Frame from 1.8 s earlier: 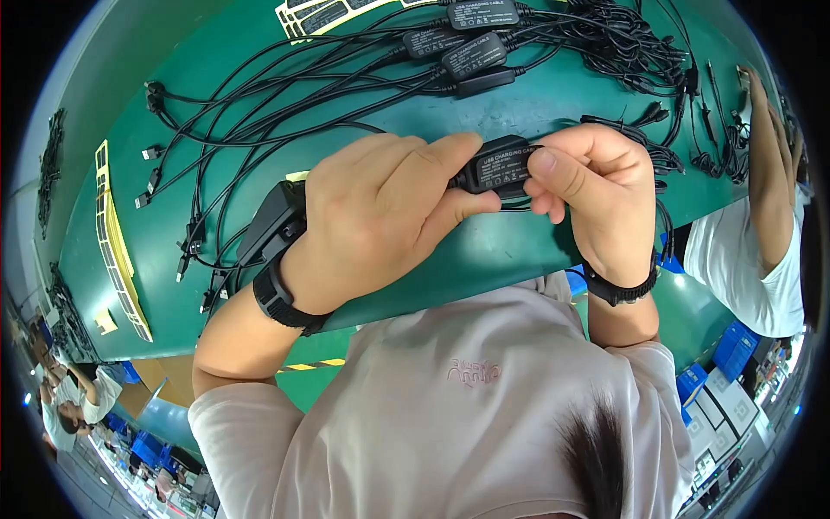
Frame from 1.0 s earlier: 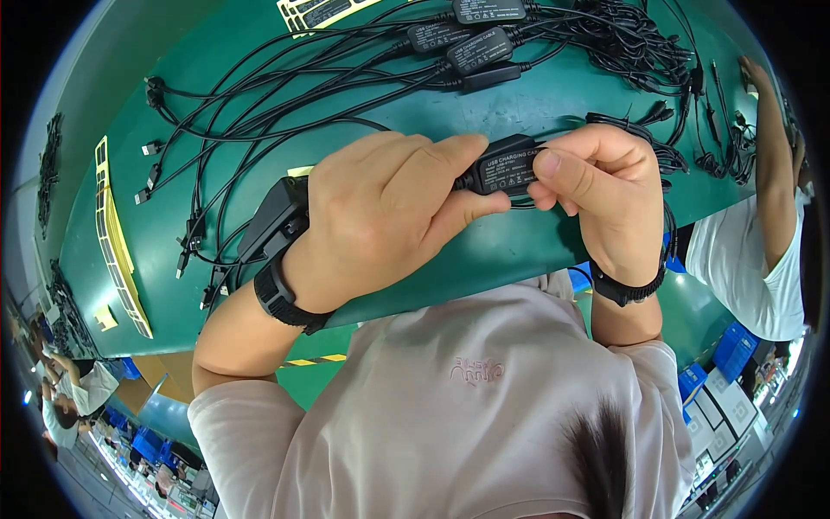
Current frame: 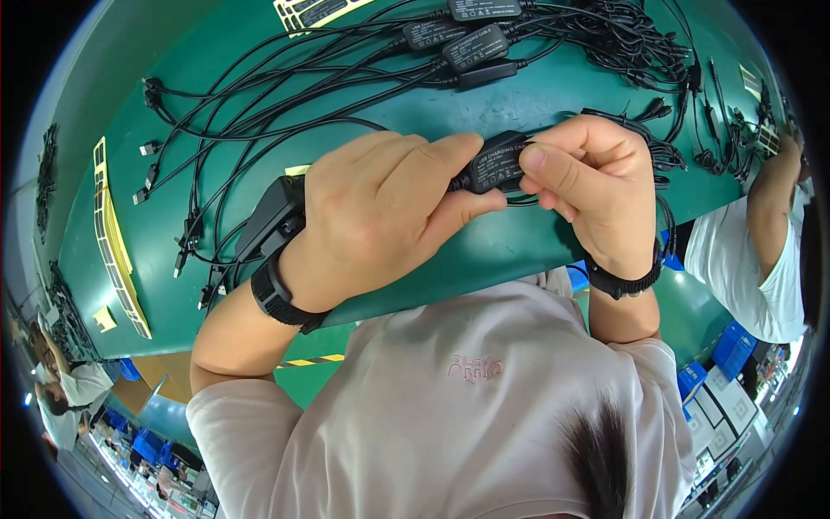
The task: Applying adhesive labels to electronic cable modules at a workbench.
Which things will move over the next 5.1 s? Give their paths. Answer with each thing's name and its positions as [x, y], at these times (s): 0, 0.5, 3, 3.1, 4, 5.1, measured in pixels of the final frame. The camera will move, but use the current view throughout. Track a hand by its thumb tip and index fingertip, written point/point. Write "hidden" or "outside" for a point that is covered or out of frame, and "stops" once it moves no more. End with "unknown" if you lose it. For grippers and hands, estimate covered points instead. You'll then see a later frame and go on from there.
left hand: [484, 208]/[469, 142] [486, 209]/[472, 142] [479, 205]/[469, 138] [480, 206]/[469, 138] [480, 203]/[469, 130] [470, 158]/[454, 154]

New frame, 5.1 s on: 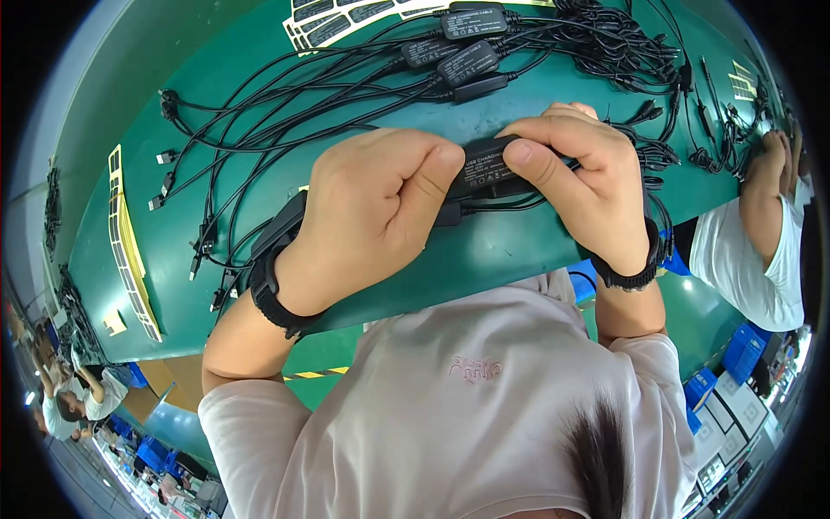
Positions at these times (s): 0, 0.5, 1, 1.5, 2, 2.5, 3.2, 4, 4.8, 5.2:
black USB cable with inline module: [486, 165] [490, 161] [488, 162] [483, 128] [479, 104] [461, 48] [457, 80] [453, 118] stops
black USB cable with inline module: hidden hidden hidden [524, 166] [524, 166] [524, 166] [524, 166] [524, 166] [524, 166] [544, 129]
short yellow label backing sheet: hidden hidden hidden [289, 180] [289, 170] [323, 152] [391, 123] [412, 186] [313, 173] [453, 231]
black printed adhesive label: [486, 169] [492, 164] [488, 163] [483, 128] [479, 104] [461, 48] [457, 81] [453, 120] stops
black printed adhesive label: hidden hidden hidden hidden hidden hidden hidden [457, 103] [505, 90] [599, 50]
left hand: [463, 162]/[449, 161] [452, 156]/[454, 162] [451, 151]/[439, 165] [455, 159]/[451, 113] [451, 135]/[447, 91] [395, 71]/[374, 29] [412, 76]/[411, 26] [434, 117]/[420, 102] [291, 48]/[326, 81] [477, 213]/[475, 184]
right hand: [512, 154]/[511, 145] [511, 147]/[512, 142] [507, 150]/[509, 146] [532, 143]/[531, 109] [525, 119]/[525, 86] [523, 59]/[512, 23] [486, 83]/[480, 15] [469, 117]/[459, 78] [563, 169]/[555, 91] [569, 150]/[579, 70]

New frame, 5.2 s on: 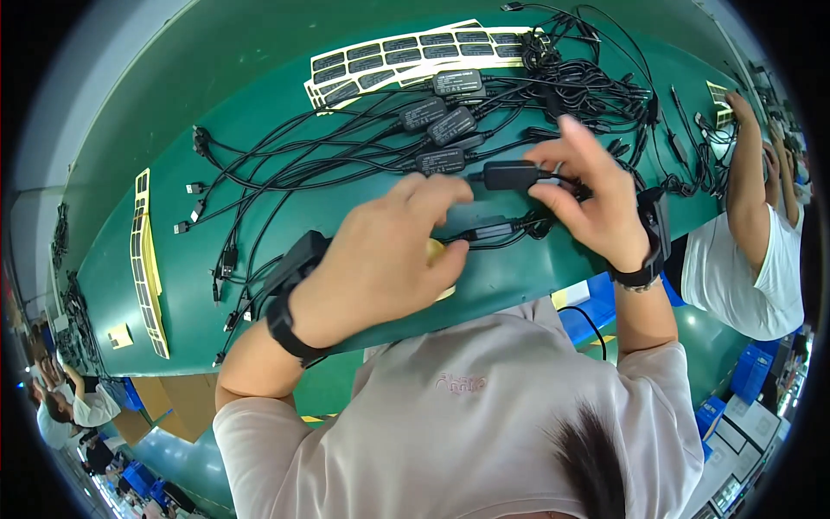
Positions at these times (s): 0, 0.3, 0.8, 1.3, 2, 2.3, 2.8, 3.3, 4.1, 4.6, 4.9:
black USB cable with inline module: [510, 175] [492, 220] [472, 208] [475, 210] [473, 213] [474, 213] [473, 213] [469, 207] [468, 194] [445, 163] [487, 129]
short yellow label backing sheet: [438, 263] hidden hidden hidden hidden hidden hidden [455, 258] [437, 234] [420, 208] [331, 206]
black printed adhesive label: [554, 104] [581, 123] [489, 227] [482, 215] [478, 218] [478, 217] [476, 217] [472, 210] [468, 195] [445, 163] [487, 129]
left hand: [458, 248]/[456, 224] [465, 235]/[466, 188] [456, 232]/[452, 193] [464, 234]/[455, 197] [464, 236]/[452, 199] [465, 234]/[451, 199] [465, 235]/[451, 200] [463, 232]/[446, 198] [455, 217]/[441, 174] [440, 187]/[428, 151] [451, 157]/[444, 110]
right hand: [536, 192]/[534, 123] [518, 227]/[522, 134] [514, 226]/[515, 213] [500, 208]/[501, 200] [498, 209]/[498, 200] [498, 208]/[498, 200] [493, 209]/[495, 199] [492, 204]/[496, 194] [493, 190]/[494, 173] [512, 167]/[506, 147] [595, 130]/[592, 104]

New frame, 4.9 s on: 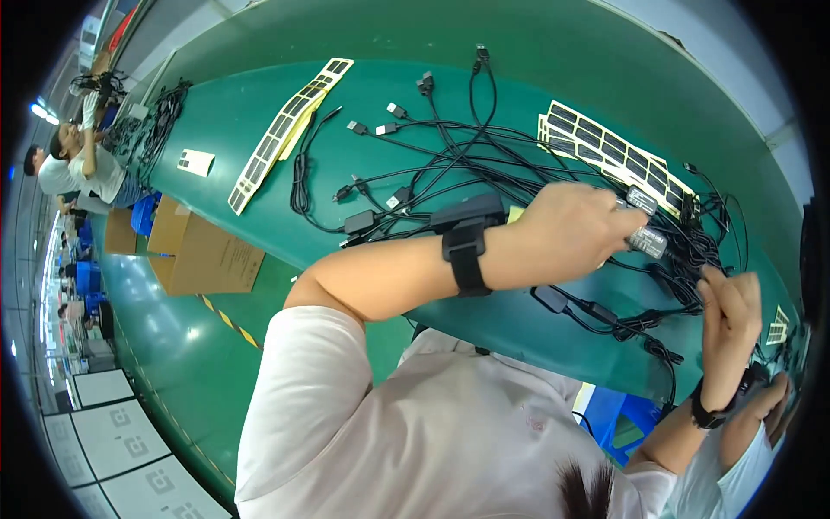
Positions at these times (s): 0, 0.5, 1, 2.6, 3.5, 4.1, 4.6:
black USB cable with inline module: [647, 241] [632, 227] stops
black USB cable with inline module: [361, 222] [361, 222] [361, 222] hidden [606, 291] hidden hidden
short yellow label backing sheet: [516, 214] [458, 191] [302, 241] [718, 81] [340, 247] [600, 269] [592, 276]
black printed adhesive label: [647, 241] [632, 227] stops
black printed adhesive label: hidden hidden hidden hidden hidden [630, 266] [609, 269]
left hand: [616, 243]/[635, 211] [503, 110]/[496, 106] [306, 177]/[310, 143] unknown
right hand: [702, 284]/[710, 267] [705, 225]/[708, 201] [456, 166]/[436, 150] [793, 272]/[748, 208] [648, 320]/[654, 300] [605, 286]/[627, 245] [620, 275]/[630, 263]

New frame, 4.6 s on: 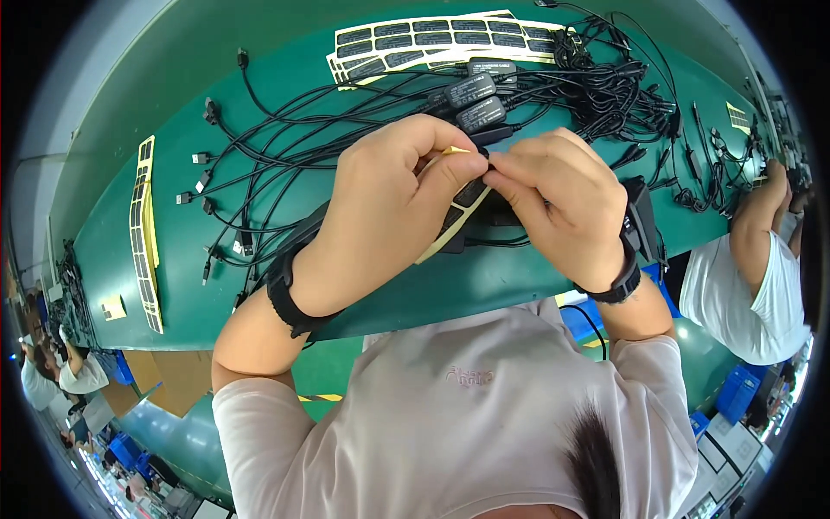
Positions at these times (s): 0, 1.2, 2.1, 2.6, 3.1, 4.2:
black USB cable with inline module: hidden [516, 198] [517, 206] [515, 207] [516, 208] [590, 154]
short yellow label backing sheet: [454, 208] [362, 226] [364, 226] [364, 226] hidden hidden
black printed adhesive label: [472, 186] [575, 158] [522, 211] [520, 212] [518, 213] [590, 154]
left hand: [468, 161]/[464, 147] [490, 223]/[492, 182] [493, 229]/[491, 194] [493, 229]/[491, 194] [495, 233]/[493, 195] [409, 186]/[409, 169]
right hand: [497, 181]/[498, 163] [587, 185]/[593, 139] [540, 202]/[539, 195] [536, 202]/[537, 195] [533, 203]/[536, 198] [670, 150]/[665, 130]

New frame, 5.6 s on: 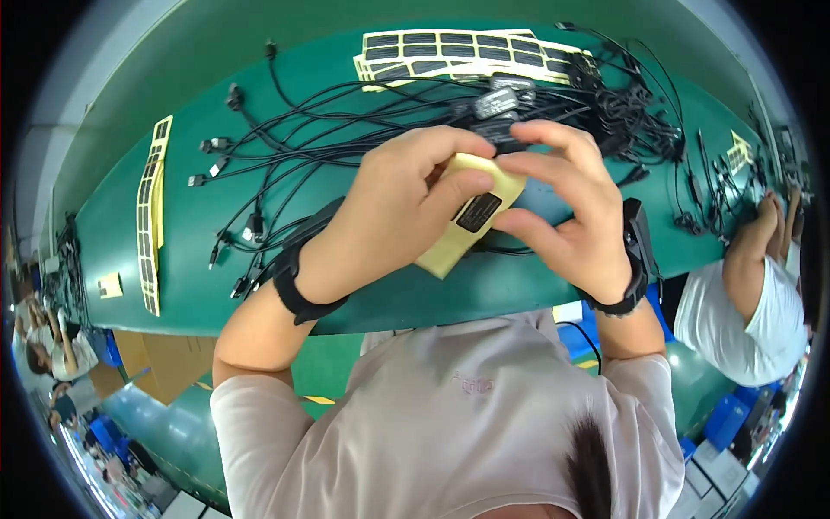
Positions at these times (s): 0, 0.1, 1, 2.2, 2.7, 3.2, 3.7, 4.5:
short yellow label backing sheet: [467, 214] [464, 225] [460, 243] [472, 250] [478, 251] [482, 252] hidden hidden
black printed adhesive label: [479, 211] [488, 212] [490, 213] [551, 181] [620, 199] [605, 136] [537, 226] [530, 216]
left hand: [483, 179]/[482, 162] [484, 183]/[480, 166] [500, 187]/[471, 190] [494, 233]/[493, 220] [509, 235]/[505, 199] [506, 245]/[504, 216] [507, 233]/[503, 197] [516, 240]/[506, 201]
right hand: [510, 192]/[513, 153] [517, 193]/[514, 160] [508, 215]/[515, 198] [556, 237]/[548, 209] [618, 242]/[638, 203] [554, 231]/[566, 171] [565, 229]/[569, 218] [552, 210]/[554, 207]

